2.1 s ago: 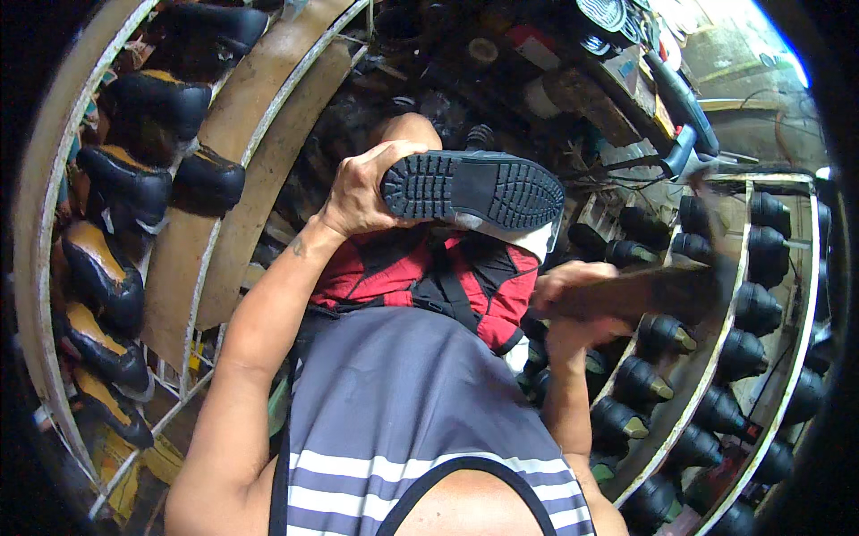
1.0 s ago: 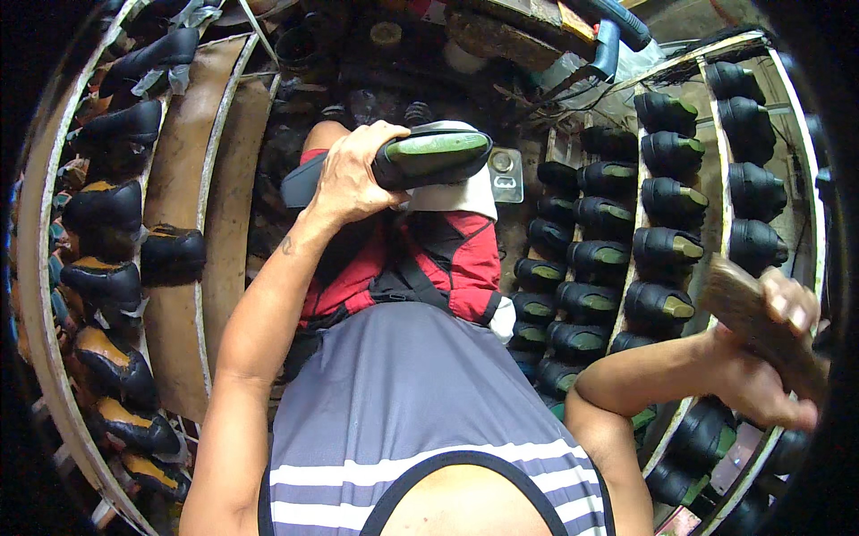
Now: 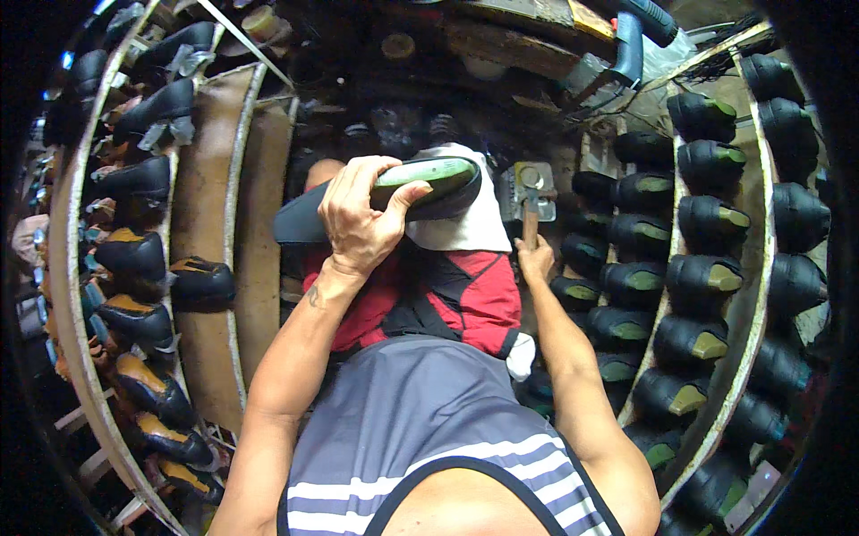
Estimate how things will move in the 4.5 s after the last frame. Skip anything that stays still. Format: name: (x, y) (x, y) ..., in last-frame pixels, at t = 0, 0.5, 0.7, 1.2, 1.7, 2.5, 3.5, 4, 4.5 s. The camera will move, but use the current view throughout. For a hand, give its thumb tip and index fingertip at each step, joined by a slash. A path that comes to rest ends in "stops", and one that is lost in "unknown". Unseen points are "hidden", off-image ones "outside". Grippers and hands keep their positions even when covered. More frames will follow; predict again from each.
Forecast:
black shoe on green last: (389, 198) (360, 179) (351, 190) (392, 218) (410, 227) (406, 239) (394, 250) (408, 257) (417, 197)
left hand: (420, 185)/(392, 167) (286, 154)/(305, 149) (272, 164)/(295, 156) (349, 200)/(382, 197) (410, 209)/(390, 205) (403, 259)/(377, 209) (392, 292)/(366, 219) (396, 310)/(375, 227) (373, 296)/(359, 227)
right hand: (520, 235)/(539, 231) (387, 238)/(433, 129) (425, 230)/(430, 138) (420, 193)/(410, 165) (453, 181)/(419, 184) (463, 172)/(419, 171) (476, 117)/(415, 130) (462, 86)/(445, 133) (405, 301)/(493, 183)

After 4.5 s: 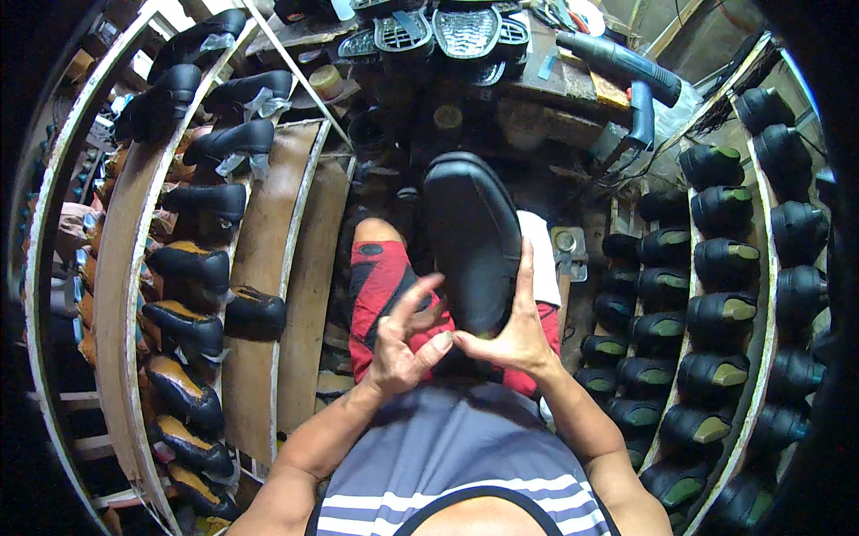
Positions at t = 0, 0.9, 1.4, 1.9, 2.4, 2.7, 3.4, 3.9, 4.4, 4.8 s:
black shoe on green last: (472, 248) (452, 295) (454, 319) (455, 320) (457, 329) (454, 337) (498, 280) (459, 304) (452, 278) (372, 257)
left hand: (434, 324)/(426, 267) (428, 217)/(423, 214) (344, 161)/(405, 208) (355, 176)/(411, 216) (368, 196)/(408, 234) (372, 218)/(390, 242) (353, 160)/(381, 179) (375, 234)/(369, 203) (450, 328)/(410, 274) (412, 339)/(325, 265)
right hand: (457, 337)/(534, 238) (478, 373)/(486, 279) (497, 313)/(460, 306) (496, 319)/(459, 310) (489, 332)/(472, 336) (493, 319)/(467, 327) (552, 356)/(562, 297) (524, 349)/(523, 322) (478, 336)/(493, 296) (424, 379)/(412, 309)

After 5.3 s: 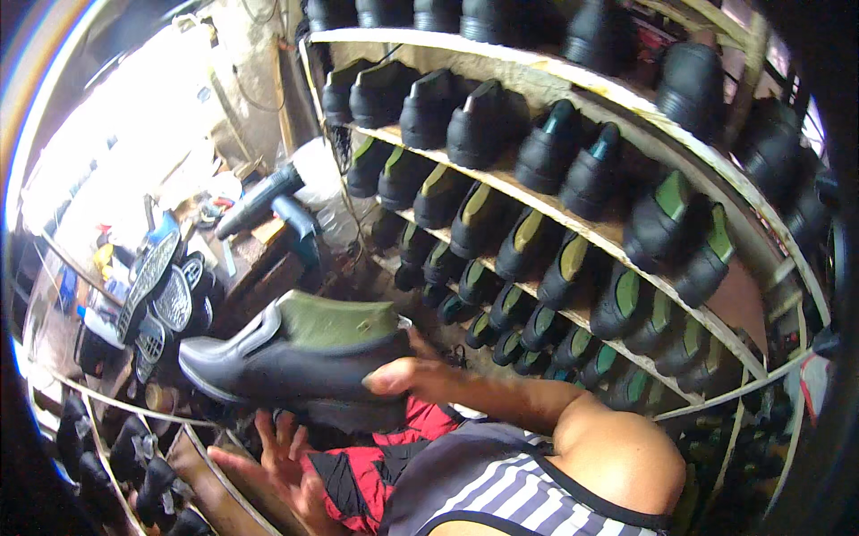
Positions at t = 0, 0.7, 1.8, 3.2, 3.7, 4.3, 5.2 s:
black shoe on green last: (302, 359) (762, 303) (759, 306) hidden hidden hidden hidden
soleless black shoe with yellow underside: hidden hidden hidden outside (297, 429) (321, 423) (321, 423)
blue heat gun: (268, 198) (268, 198) (268, 198) (268, 198) (268, 198) (293, 179) (173, 153)
black rubber sole with grid pattern: (148, 281) (148, 281) (148, 281) (148, 281) (148, 281) (157, 265) (162, 286)
left hand: (314, 471)/(226, 433) (318, 432)/(299, 419) (313, 424)/(294, 415) outside (321, 438)/(271, 431) (145, 297)/(108, 290) (109, 493)/(90, 482)

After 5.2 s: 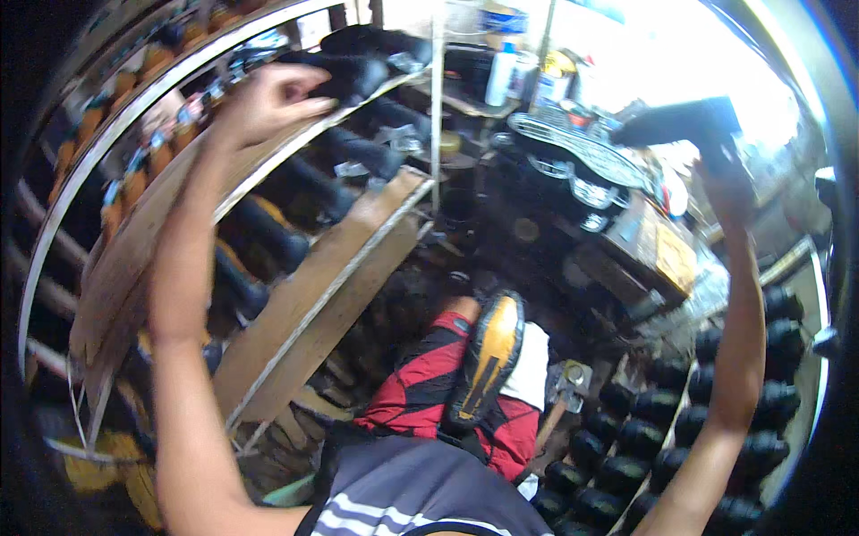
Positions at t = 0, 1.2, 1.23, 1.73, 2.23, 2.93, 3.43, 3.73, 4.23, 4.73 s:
blue heat gun: (687, 123) (607, 58) (603, 62) (596, 68) (595, 80) (568, 71) (572, 68) (576, 66) (597, 76) (593, 74)
left hand: (320, 107)/(319, 79) (355, 229)/(367, 212) (353, 229)/(365, 213) (382, 235)/(383, 222) (482, 326)/(467, 312) (478, 322)/(467, 300) stops
right hand: (696, 162)/(714, 146) (626, 85)/(632, 60) (627, 85)/(633, 59) (616, 93)/(622, 64) (622, 93)/(625, 67) (611, 88)/(601, 72) (608, 80)/(600, 69) (611, 83)/(608, 69) (626, 91)/(630, 64) (621, 93)/(630, 58)

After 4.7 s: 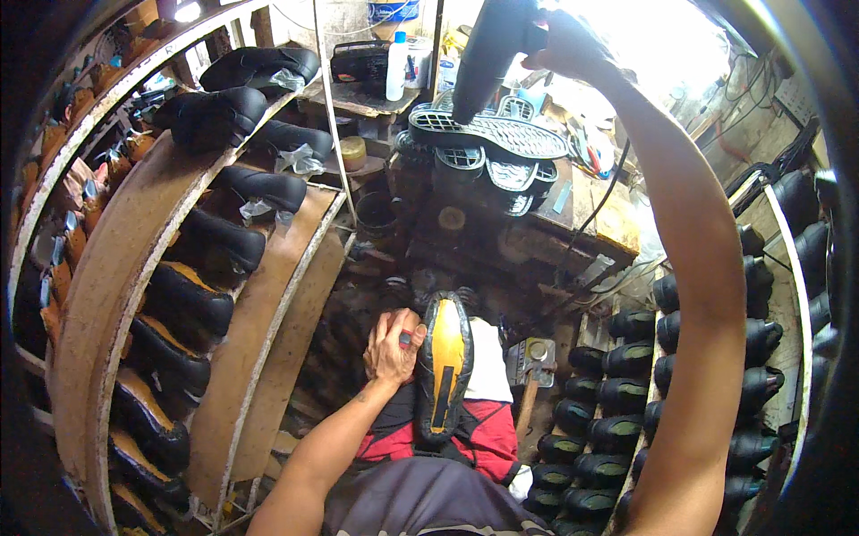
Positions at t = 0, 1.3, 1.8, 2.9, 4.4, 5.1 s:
blue heat gun: (494, 47) (559, 69) (580, 78) (568, 74) (480, 43) (504, 48)
right hand: (527, 61)/(533, 22) (577, 98)/(597, 64) (601, 106)/(619, 71) (590, 104)/(608, 71) (511, 63)/(523, 21) (531, 75)/(543, 34)

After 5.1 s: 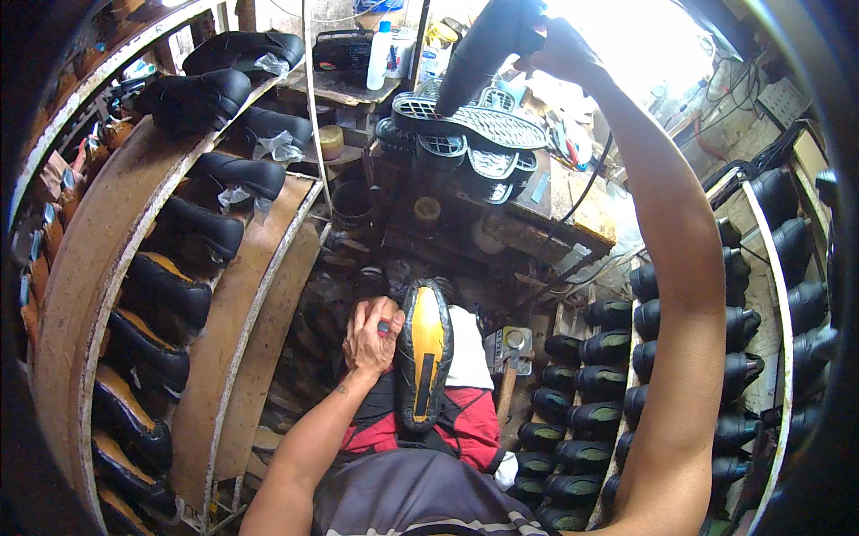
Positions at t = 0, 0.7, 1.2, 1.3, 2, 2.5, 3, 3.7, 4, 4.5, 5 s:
soleless black shoe with yellow underside: (424, 352) (424, 352) (424, 352) (424, 352) (424, 352) (424, 352) (424, 352) (435, 355) (465, 346) (468, 342) (489, 340)
blue heat gun: (490, 40) (569, 76) (551, 68) (549, 66) (571, 77) (566, 77) (621, 202) stops
black rubber sole with grid pattern: (471, 122) (471, 122) (471, 122) (471, 122) (471, 122) (471, 122) (471, 122) (471, 122) (471, 122) (494, 126) (305, 274)
left hand: (402, 318)/(384, 299) (402, 318)/(383, 299) (401, 318)/(383, 299) (400, 318)/(383, 299) (401, 318)/(382, 300) (399, 319)/(382, 299) (394, 321)/(380, 299) (441, 305)/(426, 300) (478, 291)/(485, 278) (467, 140)/(482, 88) (291, 254)/(305, 231)
right hand: (515, 67)/(529, 28) (588, 103)/(607, 70) (570, 97)/(592, 63) (569, 94)/(590, 59) (589, 106)/(608, 74) (589, 104)/(604, 74) (610, 218)/(615, 228) (513, 323)/(515, 310) (485, 369)/(456, 339) (507, 363)/(450, 337) (525, 352)/(469, 328)

